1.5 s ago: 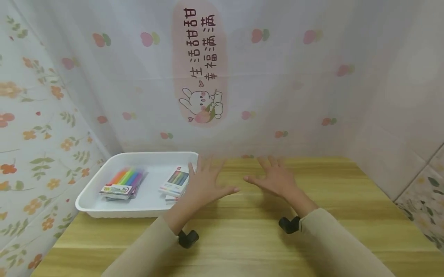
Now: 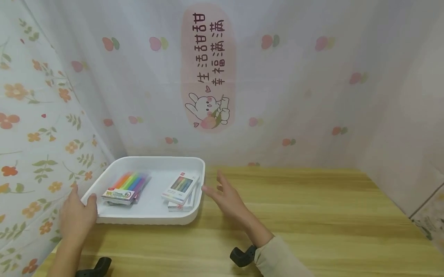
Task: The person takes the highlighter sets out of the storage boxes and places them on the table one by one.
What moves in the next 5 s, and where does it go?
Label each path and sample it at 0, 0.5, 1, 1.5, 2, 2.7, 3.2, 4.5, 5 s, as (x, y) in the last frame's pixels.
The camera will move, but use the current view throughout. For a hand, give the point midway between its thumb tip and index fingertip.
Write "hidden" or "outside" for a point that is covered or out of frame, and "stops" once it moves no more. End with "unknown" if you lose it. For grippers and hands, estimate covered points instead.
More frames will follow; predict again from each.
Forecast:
white plastic storage tray: (146, 189) (146, 190) (146, 189) (153, 191) (161, 192) (172, 193) (186, 193) (221, 192) (233, 193)
left hand: (82, 191) (81, 195) (82, 197) (90, 199) (98, 200) (111, 200) (125, 201) (166, 199) (179, 198)
right hand: (213, 179) (206, 187) (202, 190) (209, 191) (218, 193) (230, 194) (243, 195) (281, 197) (293, 198)

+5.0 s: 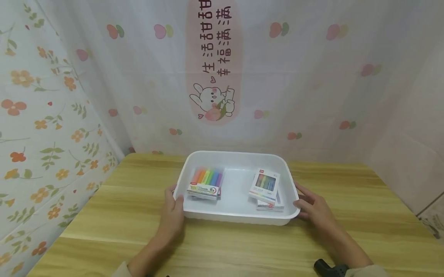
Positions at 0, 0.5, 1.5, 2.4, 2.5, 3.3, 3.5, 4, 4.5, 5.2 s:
white plastic storage tray: (237, 186) (245, 186) stops
white box of pastel highlighters: (265, 185) (265, 185) (265, 185) (265, 185) (265, 185) (268, 181) (267, 181) (269, 177) stops
left hand: (182, 190) (192, 188) (192, 177) stops
right hand: (297, 192) (307, 191) (304, 179) (277, 172) (277, 172) (277, 177) (277, 177) (277, 176) stops

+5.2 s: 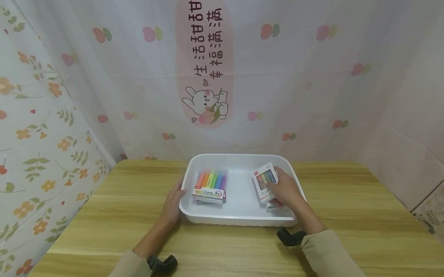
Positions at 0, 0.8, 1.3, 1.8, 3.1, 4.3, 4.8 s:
white box of pastel highlighters: (267, 182) (275, 168) (299, 161) (316, 163) (310, 188) (309, 193) (308, 194)
right hand: (275, 175) (283, 160) (310, 152) (326, 156) (317, 184) (316, 197) (316, 198)

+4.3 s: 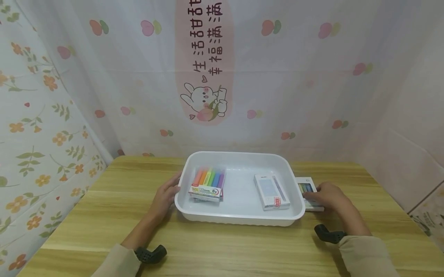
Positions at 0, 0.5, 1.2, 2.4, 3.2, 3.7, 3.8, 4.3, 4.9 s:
right hand: (313, 197) (313, 198) (312, 182) (283, 174) (272, 179) (272, 184) (272, 186) (268, 189) (267, 188)

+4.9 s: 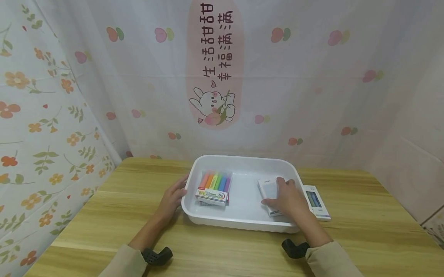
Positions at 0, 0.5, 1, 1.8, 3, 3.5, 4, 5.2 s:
white box with pale window and red label: (276, 196) (276, 196) (275, 195) (273, 193) (292, 177) (305, 174) (319, 174) (335, 189)
right hand: (274, 193) (274, 191) (273, 188) (274, 184) (296, 168) (309, 166) (323, 166) (341, 180)

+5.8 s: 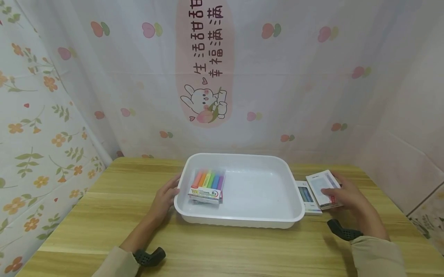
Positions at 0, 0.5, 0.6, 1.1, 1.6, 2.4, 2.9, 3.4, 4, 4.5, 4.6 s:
right hand: (331, 181) (333, 185) (333, 185) (332, 188) (333, 191) (336, 191) (330, 177) (309, 173) (263, 172) (240, 176) (236, 176)

